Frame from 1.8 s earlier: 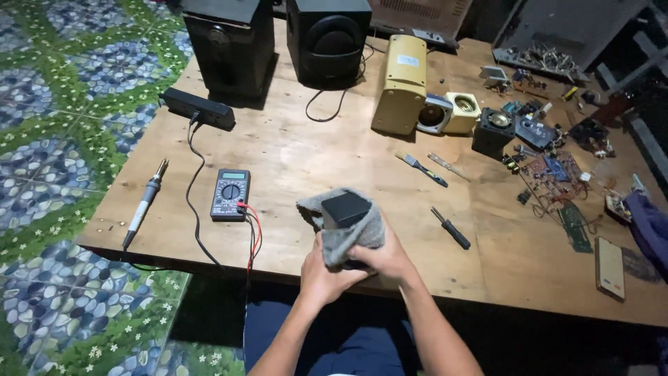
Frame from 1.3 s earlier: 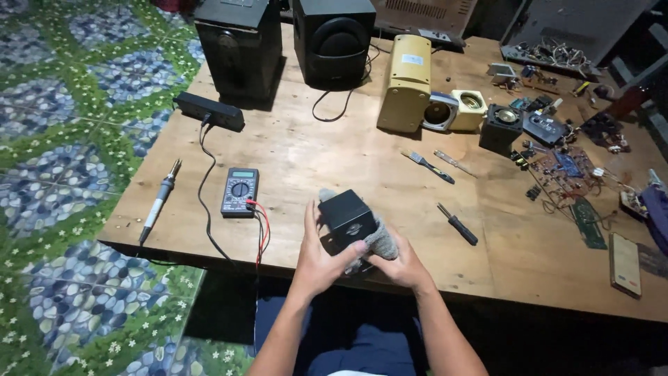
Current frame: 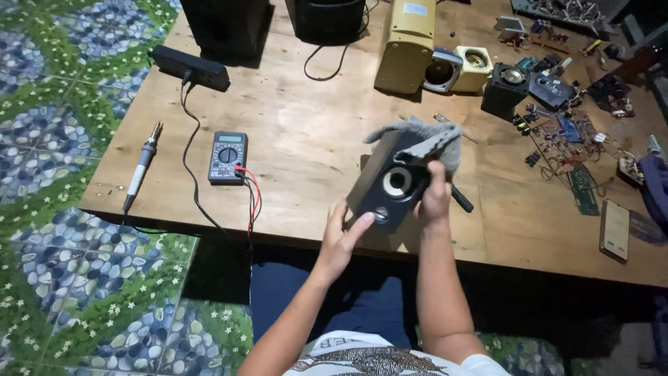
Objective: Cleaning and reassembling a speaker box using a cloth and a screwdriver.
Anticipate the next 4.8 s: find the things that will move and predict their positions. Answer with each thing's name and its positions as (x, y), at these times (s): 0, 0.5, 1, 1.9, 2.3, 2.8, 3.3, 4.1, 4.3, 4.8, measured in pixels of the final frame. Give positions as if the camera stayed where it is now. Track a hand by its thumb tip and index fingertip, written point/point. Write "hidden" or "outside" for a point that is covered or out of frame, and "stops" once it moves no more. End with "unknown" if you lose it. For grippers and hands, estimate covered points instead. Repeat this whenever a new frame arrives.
small black speaker: (390, 184) (350, 169) (334, 169) (310, 101) (286, 68) (292, 70) stops
grey cloth: (430, 144) (372, 195) (453, 162) (472, 154) stops
yellow-beige speaker box: (407, 44) (407, 44) (407, 44) (407, 44) (407, 44) (407, 44) (396, 34) (367, 113) (368, 128) (364, 137)
left hand: (374, 213)/(362, 197) (347, 191)/(347, 190) (324, 189)/(347, 199) (344, 209)/(355, 218) (339, 221)/(343, 223) (340, 216)/(341, 216) (342, 219)/(343, 217) (396, 229)/(326, 156) (383, 220)/(332, 159) (375, 199)/(322, 150)
right hand: (432, 153)/(418, 165) (363, 211)/(360, 197) (442, 181)/(489, 157) (296, 105)/(309, 63) (277, 58)/(279, 14) (344, 38)/outside (386, 49)/(433, 26) (363, 185)/(388, 160) (384, 194)/(388, 170) (462, 190)/(474, 176)

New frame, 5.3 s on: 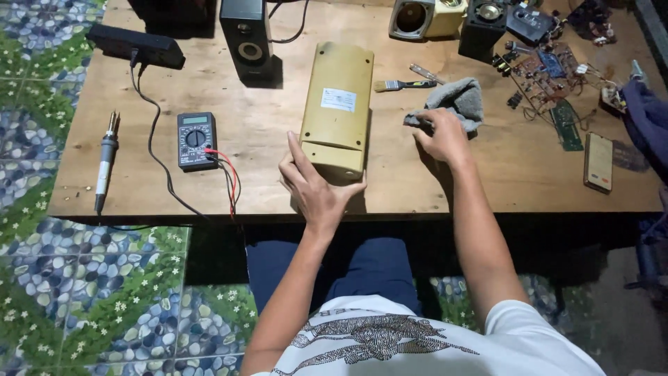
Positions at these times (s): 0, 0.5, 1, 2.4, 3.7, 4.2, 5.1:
yellow-beige speaker box: (337, 110) (335, 109) (336, 109) (351, 118) (364, 127) (355, 117) (348, 111)
clear-handled screwdriver: (425, 73) (425, 73) (425, 73) (396, 32) (382, 50) (379, 45) (376, 44)
black-handled screwdriver: (426, 126) (436, 135) (427, 106) hidden hidden hidden hidden
left hand: (366, 182)/(288, 136) (366, 183)/(288, 138) (367, 181)/(292, 138) (371, 172)/(315, 146) (375, 159)/(320, 127) (371, 156)/(317, 124) (367, 153)/(319, 122)
right hand: (416, 132)/(418, 116) (440, 122)/(439, 107) (424, 112)/(422, 101) (405, 12)/outside (375, 46)/(396, 38) (370, 39)/(377, 23) (368, 37)/(371, 24)

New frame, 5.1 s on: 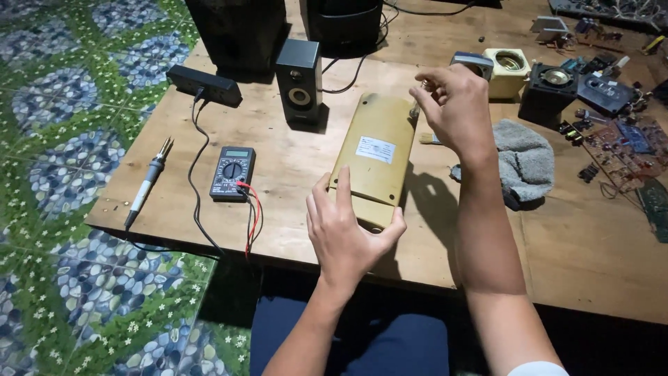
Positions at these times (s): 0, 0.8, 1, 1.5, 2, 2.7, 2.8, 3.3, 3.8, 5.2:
left hand: (396, 209)/(345, 168) (399, 212)/(323, 170) (407, 217)/(317, 181) (398, 218)/(312, 192) (399, 218)/(317, 192) stops
right hand: (412, 89)/(417, 77) (413, 88)/(419, 82) (421, 95)/(418, 74) (422, 92)/(431, 69) (429, 96)/(417, 82) (415, 90)/(419, 78) (423, 93)/(424, 75) (424, 96)/(423, 76) (406, 96)/(430, 69) (417, 96)/(430, 73)

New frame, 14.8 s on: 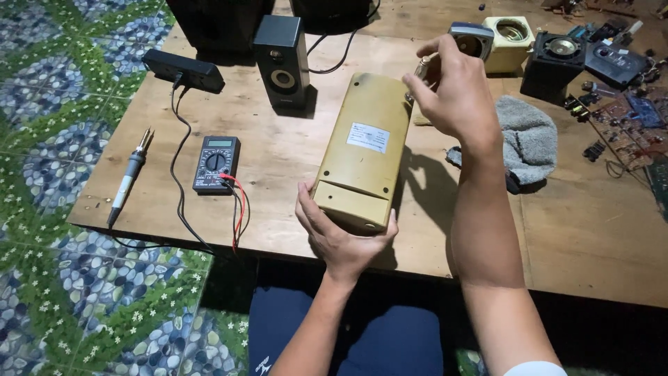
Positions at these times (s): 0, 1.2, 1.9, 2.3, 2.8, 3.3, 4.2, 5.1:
clear-handled screwdriver: (419, 75) (375, 46) (356, 61) stops
right hand: (406, 77)/(421, 57) (378, 36)/(394, 12) (351, 60)/(358, 38) (353, 66)/(355, 28) (350, 66)/(356, 41) (349, 71)/(358, 26) (356, 67)/(353, 31) (345, 69)/(352, 25)

